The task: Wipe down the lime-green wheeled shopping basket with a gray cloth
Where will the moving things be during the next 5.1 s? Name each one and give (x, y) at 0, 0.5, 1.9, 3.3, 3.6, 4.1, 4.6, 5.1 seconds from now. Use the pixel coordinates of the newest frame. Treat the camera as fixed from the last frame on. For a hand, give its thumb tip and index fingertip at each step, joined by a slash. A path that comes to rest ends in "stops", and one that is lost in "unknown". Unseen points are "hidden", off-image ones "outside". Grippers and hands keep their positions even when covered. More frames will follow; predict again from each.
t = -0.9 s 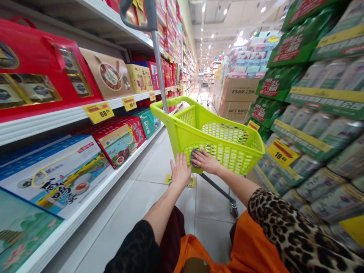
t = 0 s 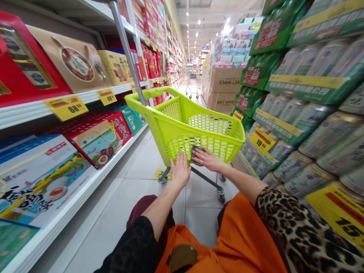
gray cloth: (196, 155) (199, 153) (225, 149) (199, 141) (198, 153) (187, 142) (176, 134) (178, 151)
left hand: (189, 166)/(186, 154) (200, 156)/(202, 152) (207, 169)/(211, 159) (188, 164)/(188, 150) (185, 166)/(185, 152) (178, 162)/(176, 148) (174, 161)/(171, 147) (168, 162)/(166, 149)
right hand: (201, 161)/(192, 158) (205, 156)/(196, 149) (228, 150)/(218, 145) (201, 145)/(193, 141) (200, 157)/(193, 155) (189, 148)/(180, 144) (179, 139)/(171, 135) (179, 154)/(171, 151)

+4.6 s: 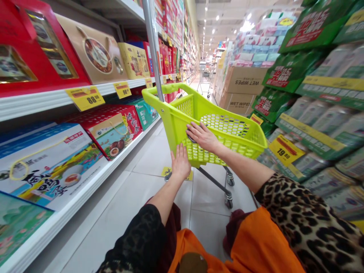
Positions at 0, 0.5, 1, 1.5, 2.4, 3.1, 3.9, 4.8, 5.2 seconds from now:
lime-green wheeled shopping basket: (204, 129) (207, 132) (206, 129) (206, 129) (208, 131) (205, 129) (205, 127) (206, 125) (210, 124)
gray cloth: (192, 134) (191, 152) (185, 149) (183, 122) (174, 140) (191, 117) (216, 126) (217, 120) (224, 121)
left hand: (187, 162)/(185, 147) (181, 163)/(179, 148) (175, 161)/(173, 147) (177, 159)/(176, 145) (163, 161)/(160, 145) (178, 128)/(177, 111) (188, 126)/(190, 112) (202, 127)/(202, 112) (181, 116)/(178, 99)
right hand: (196, 140)/(187, 134) (192, 155)/(184, 151) (187, 153)/(180, 149) (185, 125)/(176, 118) (171, 147)/(165, 143) (193, 121)/(188, 111) (218, 133)/(212, 123) (221, 125)/(214, 116) (225, 125)/(220, 117)

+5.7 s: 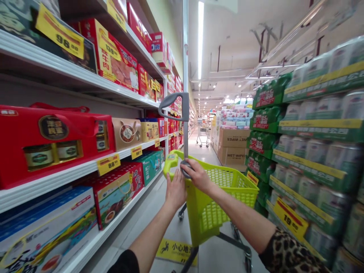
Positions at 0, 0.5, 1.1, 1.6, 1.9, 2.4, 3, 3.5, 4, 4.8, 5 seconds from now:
lime-green wheeled shopping basket: (210, 193) (205, 191) (203, 191) (202, 194) (203, 196) (203, 196) (204, 195) (206, 192) (208, 191) (208, 188) (210, 187)
gray cloth: (186, 168) (184, 141) (178, 138) (179, 143) (179, 151) (178, 138) (179, 148) (182, 160) (184, 181) (179, 197) (184, 217)
left hand: (186, 187)/(184, 172) (183, 181)/(175, 167) (178, 181)/(171, 168) (176, 184)/(170, 170) (176, 185)/(169, 171) (177, 186)/(169, 171) (177, 186)/(170, 171) (177, 187)/(171, 172) (170, 187)/(170, 170) stops
right hand: (188, 171)/(180, 165) (183, 152)/(174, 148) (177, 147)/(169, 142) (176, 156)/(168, 149) (177, 163)/(169, 157) (177, 151)/(168, 145) (176, 161)/(167, 154) (179, 173)/(171, 167) (184, 193)/(177, 189) (184, 210)/(177, 207) (188, 230)/(181, 228)

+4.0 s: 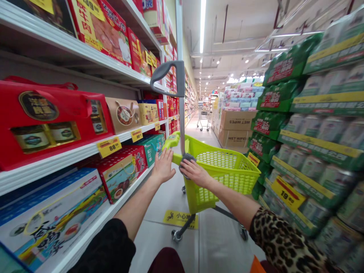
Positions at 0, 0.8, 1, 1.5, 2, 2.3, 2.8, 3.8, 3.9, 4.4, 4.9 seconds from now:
lime-green wheeled shopping basket: (210, 171) (210, 168) (212, 167) (209, 168) (208, 168) (207, 168) (206, 168) (217, 169) (217, 170) (225, 170) (221, 169)
gray cloth: (187, 162) (182, 176) (186, 193) (188, 182) (177, 158) (180, 181) (174, 156) (210, 165) (214, 164) (201, 156) (234, 160)
left hand: (173, 167)/(173, 151) (173, 169)/(173, 152) (173, 169)/(173, 152) (171, 190)/(170, 172) (171, 188)/(172, 170) (169, 191)/(170, 174) (172, 178)/(170, 162) (179, 178)/(181, 165) (173, 165)/(169, 151) (187, 157)/(195, 151) (205, 166)/(215, 151)
right hand: (187, 172)/(180, 168) (187, 187)/(180, 185) (191, 204)/(184, 202) (192, 193)/(185, 191) (180, 169)/(172, 166) (182, 189)/(176, 187) (179, 160)/(170, 154) (215, 169)/(208, 159) (220, 169)/(213, 158) (206, 163)/(201, 151) (240, 168)/(231, 154)

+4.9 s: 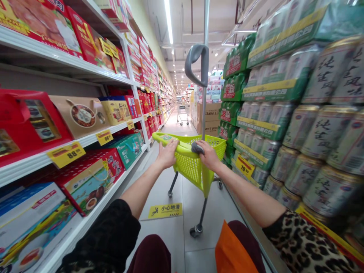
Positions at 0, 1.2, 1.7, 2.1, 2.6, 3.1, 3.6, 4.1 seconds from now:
gray cloth: (197, 147) (198, 140) (188, 139) (196, 137) (201, 138) (186, 137) (196, 138) (169, 139)
left hand: (173, 157)/(181, 143) (186, 155)/(188, 139) (181, 155)/(182, 139) (176, 156)/(178, 141) (173, 157)/(175, 141) (168, 156)/(172, 141) (199, 138)/(197, 132) (173, 141)/(173, 138)
right hand: (201, 154)/(194, 143) (196, 145)/(199, 133) (185, 142)/(185, 134) (193, 140)/(194, 132) (199, 141)/(198, 134) (184, 142)/(182, 134) (195, 149)/(198, 134) (204, 150)/(205, 137)

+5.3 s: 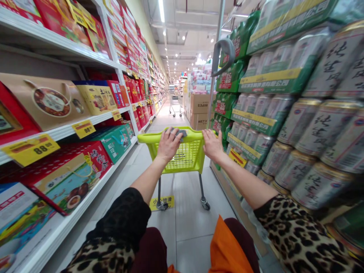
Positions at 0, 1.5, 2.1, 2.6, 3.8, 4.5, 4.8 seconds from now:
gray cloth: (179, 133) (158, 132) (172, 133) (183, 132) (184, 132) (176, 132) (162, 131)
left hand: (180, 141)/(183, 135) (160, 137)/(162, 131) (171, 137)/(174, 132) (186, 138)/(189, 132) (192, 138)/(192, 133) (179, 136)/(182, 133) (165, 134)/(166, 131)
right hand: (204, 144)/(202, 131) (202, 146)/(199, 133) (203, 147)/(200, 134) (194, 146)/(192, 132) (195, 148)/(193, 134) (188, 146)/(187, 132) (191, 148)/(188, 134)

